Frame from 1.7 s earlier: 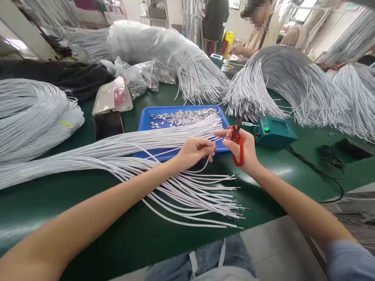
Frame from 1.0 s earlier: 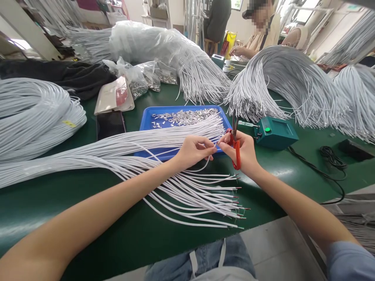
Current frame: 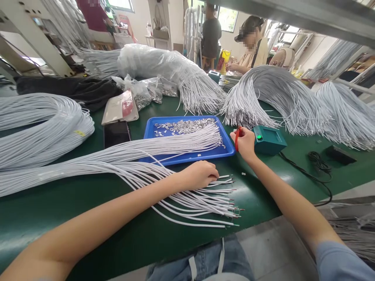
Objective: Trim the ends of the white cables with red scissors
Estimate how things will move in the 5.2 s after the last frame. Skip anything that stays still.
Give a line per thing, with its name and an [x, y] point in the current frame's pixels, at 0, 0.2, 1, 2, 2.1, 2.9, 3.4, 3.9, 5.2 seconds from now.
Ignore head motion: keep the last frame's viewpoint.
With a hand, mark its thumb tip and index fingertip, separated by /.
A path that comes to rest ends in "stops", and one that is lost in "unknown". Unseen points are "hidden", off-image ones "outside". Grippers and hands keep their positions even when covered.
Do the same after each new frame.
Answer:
red-handled scissors: [238, 136] [239, 136] [238, 137] [230, 143] [230, 144] [230, 146] [230, 147] [229, 146] [227, 149]
white cable: hidden hidden [175, 144] [198, 166] [198, 167] [199, 170] stops
left hand: [216, 178]/[218, 182] [214, 184]/[217, 191] [183, 142]/[188, 142] [216, 156]/[212, 154] [217, 157]/[211, 155] [217, 154]/[213, 156] [217, 156]/[213, 157] [217, 155]/[213, 158] [217, 156]/[210, 163]
right hand: [231, 133]/[234, 135] [232, 133]/[235, 135] [231, 134]/[233, 136] [216, 147]/[222, 146] [216, 147]/[222, 147] [217, 147]/[223, 149] [213, 149]/[222, 149] [216, 148]/[223, 149] [211, 155]/[220, 153]

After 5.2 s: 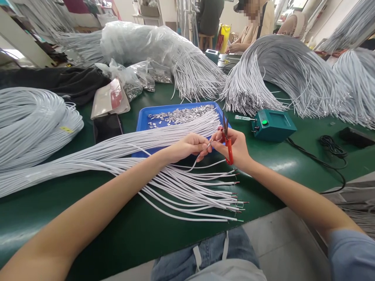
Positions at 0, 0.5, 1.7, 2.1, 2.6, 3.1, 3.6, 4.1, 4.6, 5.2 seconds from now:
left hand: [214, 146]/[208, 155] [214, 148]/[211, 152] [212, 141]/[209, 145] [212, 141]/[209, 147] [212, 142]/[207, 149] [215, 146]/[211, 149] [214, 148]/[209, 152] [216, 148]/[209, 154] stops
right hand: [208, 146]/[218, 143] [210, 143]/[219, 142] [215, 137]/[219, 139] [215, 138]/[218, 139] [213, 139]/[217, 138] [210, 143]/[217, 140] stops

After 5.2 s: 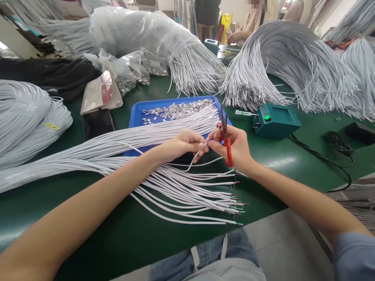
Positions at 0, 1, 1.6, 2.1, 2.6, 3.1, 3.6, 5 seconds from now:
red-handled scissors: [226, 139] [225, 139] [228, 137] [228, 135] [225, 141] [217, 133] [214, 137] [227, 131]
white cable: [191, 165] [191, 165] [191, 166] [191, 166] [190, 165] [187, 156] [188, 157] [191, 156]
left hand: [211, 148]/[207, 155] [213, 147]/[205, 155] [212, 147]/[207, 155] [212, 148]/[207, 156] [212, 145]/[206, 151] [202, 129]/[198, 138] [205, 134]/[201, 141] [204, 131]/[201, 136]
right hand: [207, 142]/[217, 143] [208, 143]/[217, 143] [208, 140]/[219, 143] [206, 139]/[220, 140] [210, 141]/[221, 142] [211, 138]/[216, 136] [209, 143]/[213, 141] [213, 134]/[218, 134]

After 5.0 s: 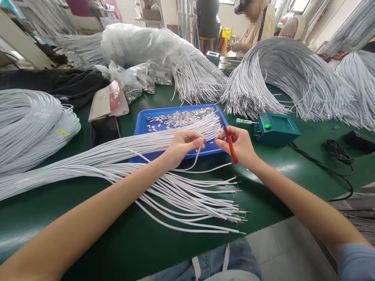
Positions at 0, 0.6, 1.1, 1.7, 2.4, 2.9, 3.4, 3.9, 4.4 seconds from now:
white cable: [195, 163] [200, 167] [200, 166] [200, 168] [200, 168] [200, 169] [199, 167] [199, 167] [197, 170]
left hand: [208, 140]/[205, 144] [216, 155]/[211, 156] [217, 152]/[209, 152] [218, 156]/[210, 156] [217, 155]/[211, 156] [218, 159]/[212, 158] [216, 156]/[211, 157] [217, 153]/[210, 156] [217, 154]/[211, 159]
right hand: [216, 142]/[221, 142] [208, 151]/[221, 147] [213, 150]/[221, 150] [207, 149]/[220, 147] [213, 149]/[220, 146] [216, 150]/[221, 148] [216, 150]/[220, 148] [218, 146]/[222, 145] [216, 149]/[221, 148]

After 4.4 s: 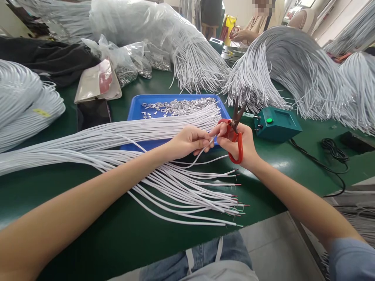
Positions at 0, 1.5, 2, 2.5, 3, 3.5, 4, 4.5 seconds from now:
red-handled scissors: [235, 131] [230, 127] [236, 122] [235, 122] [239, 122] [246, 121] [243, 125] [231, 132]
white cable: hidden hidden hidden hidden [167, 130] [204, 152] [199, 156] [195, 158]
left hand: [218, 144]/[210, 151] [217, 139]/[210, 139] [208, 160]/[203, 164] [200, 146]/[195, 150] [176, 132]/[175, 137] [217, 157]/[215, 159] [219, 142]/[213, 146] [218, 146]/[212, 146]
right hand: [217, 140]/[223, 139] [223, 128]/[224, 127] [230, 118]/[232, 121] [231, 119]/[229, 121] [232, 119]/[231, 120] [238, 116]/[236, 117] [227, 122]/[230, 124] [215, 137]/[224, 139]

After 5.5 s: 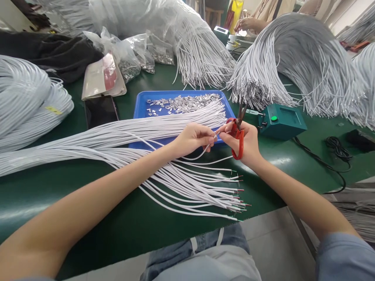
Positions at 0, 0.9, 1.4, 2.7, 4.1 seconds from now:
red-handled scissors: [238, 130] [227, 131] [223, 135] [233, 136] [236, 133]
left hand: [221, 141]/[213, 146] [213, 128]/[212, 129] [217, 134]/[214, 135] [220, 146]/[215, 147] [222, 141]/[214, 147]
right hand: [220, 135]/[227, 135] [219, 135]/[226, 136] [218, 141]/[223, 140] [215, 140]/[226, 139] [220, 136]/[227, 137]

